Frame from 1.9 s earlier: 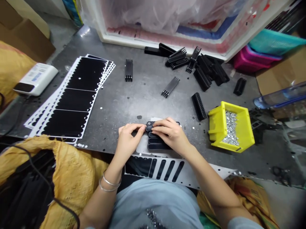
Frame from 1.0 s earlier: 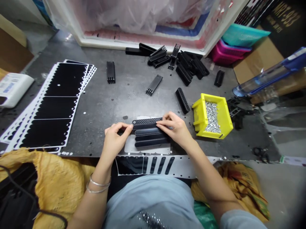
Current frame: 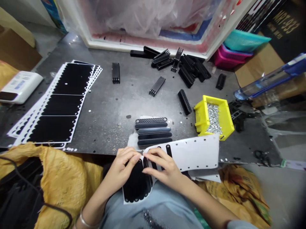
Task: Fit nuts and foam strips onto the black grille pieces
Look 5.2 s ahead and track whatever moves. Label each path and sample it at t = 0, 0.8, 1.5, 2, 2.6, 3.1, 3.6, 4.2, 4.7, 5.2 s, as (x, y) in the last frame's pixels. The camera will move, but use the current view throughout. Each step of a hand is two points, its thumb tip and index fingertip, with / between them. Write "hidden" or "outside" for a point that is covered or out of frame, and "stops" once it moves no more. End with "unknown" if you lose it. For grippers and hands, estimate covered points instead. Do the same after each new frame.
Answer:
first bunch of black grille pieces: (153, 132) (151, 134) (154, 132) (154, 131) (170, 130) (150, 133) (154, 133) (154, 133) (152, 130) (152, 130)
white backing sheet with foam strips: (176, 159) (164, 165) (164, 165) (164, 165) (164, 165) (164, 165) (164, 165) (166, 163) (164, 166) (164, 166)
black foam strip: (145, 163) (144, 123) (150, 121) (149, 121) hidden hidden hidden hidden hidden hidden
black foam strip: (169, 153) (167, 165) (167, 165) (167, 165) (167, 165) (167, 165) (167, 165) (185, 178) (190, 153) (157, 143)
black foam strip: (152, 164) (152, 164) (152, 164) (152, 164) (152, 164) (152, 164) (152, 164) (153, 171) (152, 168) (151, 164)
left hand: (140, 154)/(142, 162) (133, 120)/(137, 121) (136, 120)/(136, 124) (137, 120)/(135, 122) (169, 154)/(153, 116) (153, 153)/(134, 116) (156, 153)/(157, 136) (156, 160)/(164, 158) (157, 147)/(161, 137) (146, 150)/(146, 151)
right hand: (145, 170)/(141, 155) (139, 125)/(138, 125) (161, 118)/(159, 119) (167, 118)/(164, 118) unknown

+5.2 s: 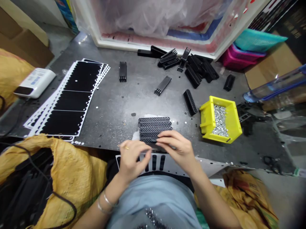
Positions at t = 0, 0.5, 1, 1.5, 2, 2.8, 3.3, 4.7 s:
white backing sheet with foam strips: (167, 165) (167, 165) (167, 165) (172, 168) (167, 164) (167, 164) (171, 170) (154, 162)
black foam strip: (160, 141) (149, 141) (154, 140) stops
black foam strip: (162, 163) (162, 163) (162, 163) (163, 166) (150, 136) (153, 135) (157, 136) (157, 136)
black foam strip: (154, 163) (154, 163) (154, 163) (155, 167) (156, 162) (156, 162) (160, 165) (145, 130)
left hand: (149, 148)/(150, 149) (139, 140)/(139, 143) (140, 139)/(138, 143) (152, 160)/(159, 157) (136, 138)/(138, 137) (140, 134)/(138, 138) (157, 160)/(160, 153) (137, 129)/(139, 132)
right hand: (160, 143)/(156, 142) (146, 145)/(142, 144) (169, 139)/(166, 139) (169, 165)/(164, 165) (150, 139)/(145, 134) (169, 135)/(165, 134) (170, 161)/(162, 156) (146, 132)/(143, 131)

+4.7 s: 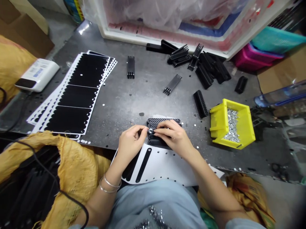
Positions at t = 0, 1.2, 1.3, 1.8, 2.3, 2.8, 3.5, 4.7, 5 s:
first bunch of black grille pieces: (162, 130) (162, 130) (162, 130) (162, 130) (162, 130) (162, 130) (162, 130) (165, 132) (167, 135)
white backing sheet with foam strips: (165, 166) (180, 174) (180, 173) (169, 162) stops
black foam strip: (158, 143) (158, 143) (158, 143) (158, 143) (158, 143) (158, 143) (158, 143) (167, 143) (168, 145)
black foam strip: (155, 132) (168, 134) stops
black foam strip: (143, 165) (163, 174) (163, 174) (167, 123) (157, 126) (162, 126) (167, 139) (175, 135) (173, 129)
left hand: (146, 129)/(147, 132) (162, 149)/(161, 155) (160, 146)/(158, 153) (146, 124)/(146, 124) (149, 123)/(147, 127) (150, 124)/(147, 128) (147, 139)/(145, 132) (165, 141)/(162, 112) (169, 147)/(162, 112)
right hand: (156, 134)/(153, 133) (169, 157)/(165, 152) (172, 166)/(171, 161) (161, 126)/(155, 120) (158, 129)/(154, 127) (177, 128)/(173, 127) (187, 148)/(183, 143) (189, 147)/(188, 139) (177, 133)/(174, 131)

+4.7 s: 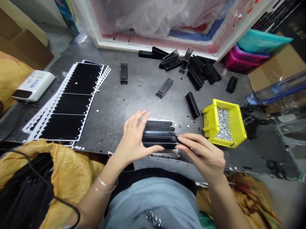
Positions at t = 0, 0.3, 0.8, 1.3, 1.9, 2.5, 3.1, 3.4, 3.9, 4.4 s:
first bunch of black grille pieces: (158, 135) (160, 138) (153, 141) (158, 139) stops
white backing sheet with foam strips: (165, 163) (165, 163) (165, 163) (165, 163) (173, 169) (172, 171) (160, 167) (158, 169) stops
black foam strip: (165, 137) (164, 132) (148, 133) (156, 132) (159, 132) stops
black foam strip: hidden hidden hidden hidden (134, 170) (136, 168) (175, 162) (153, 127) (147, 128) (154, 127)
left hand: (158, 144)/(152, 116) (162, 150)/(153, 116) (139, 134)/(142, 136) (143, 132)/(141, 137) (131, 157)/(131, 162) (134, 149)/(134, 161) (126, 146)/(127, 148) (137, 126)/(140, 125) (139, 127)/(142, 128) (140, 127)/(141, 130)
right hand: (180, 148)/(177, 141) (168, 136)/(165, 134) (148, 136)/(146, 137) (171, 130)/(167, 130) (144, 169)/(138, 161) (140, 174)/(135, 159) (175, 158)/(176, 156) (152, 128)/(145, 123) (147, 131)/(145, 131) (162, 127)/(159, 126)

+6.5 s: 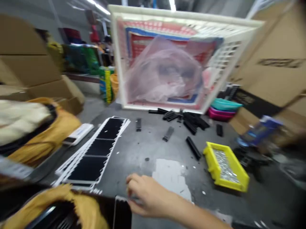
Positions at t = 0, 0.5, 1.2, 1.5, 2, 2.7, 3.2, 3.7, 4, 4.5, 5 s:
black slotted grille piece: (168, 134) (168, 134) (141, 159) (141, 159) (142, 158) (142, 173) (165, 194) (173, 189) (174, 187) (174, 189) (174, 192)
black slotted grille piece: hidden hidden (172, 164) (172, 171) (174, 172) (174, 172) (173, 171) (173, 182) (175, 180) (172, 181) (174, 184)
black slotted grille piece: hidden hidden hidden hidden (179, 165) (179, 165) (179, 165) (179, 165) (175, 168) (173, 172) (173, 173)
black slotted grille piece: hidden hidden (165, 154) (166, 157) (166, 157) (166, 157) (166, 157) (166, 157) (166, 157) (169, 157) (170, 169)
black slotted grille piece: hidden hidden hidden hidden (165, 147) (165, 147) (165, 147) (165, 147) (165, 147) (165, 147) (171, 156)
black slotted grille piece: hidden hidden (159, 146) (154, 150) stops
right hand: (134, 201)/(131, 195) (194, 118)/(196, 117) (170, 157)/(166, 144) (181, 170)/(173, 159) (147, 195)/(143, 190) (181, 191)/(175, 189) (183, 178)/(179, 172) (186, 170)/(182, 165) (185, 174)/(180, 169) (185, 174)/(178, 173) (182, 159)/(178, 156)

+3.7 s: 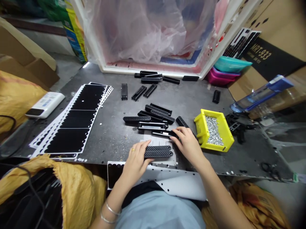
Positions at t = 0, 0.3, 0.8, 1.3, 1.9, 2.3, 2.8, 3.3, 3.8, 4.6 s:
black slotted grille piece: (158, 149) (159, 148) (156, 149) (158, 150) (159, 150) (158, 150) (160, 148) (161, 148) (150, 152) (158, 149)
black slotted grille piece: (164, 134) (160, 137) (158, 141) (157, 142) (159, 144) (159, 144) (161, 143) (160, 142) (148, 145) (158, 143)
black slotted grille piece: (153, 126) (153, 126) (154, 127) (155, 138) (157, 140) (158, 139) (160, 138) (159, 138) (148, 140) (156, 139)
black slotted grille piece: (151, 116) (151, 116) (151, 116) (157, 126) (156, 133) (157, 134) (160, 134) (158, 134) (153, 135) (155, 135)
pinch of small silver nuts: hidden hidden hidden hidden hidden hidden (208, 127) (216, 120) (150, 142) (153, 142)
left hand: (151, 157)/(151, 140) (155, 157)/(152, 143) (143, 131)/(143, 133) (152, 146)/(151, 135) (155, 159)/(151, 134) (154, 158)/(152, 128) (158, 158)/(156, 130) (157, 158)/(155, 131) (155, 162)/(138, 131) (158, 161)/(143, 129)
right hand: (171, 137)/(168, 134) (169, 141)/(165, 137) (170, 141)/(163, 140) (168, 128)/(165, 125) (167, 132)/(160, 130) (170, 134)/(167, 125) (207, 131)/(202, 126) (214, 121)/(208, 121) (151, 145)/(145, 143) (214, 129)/(212, 128)

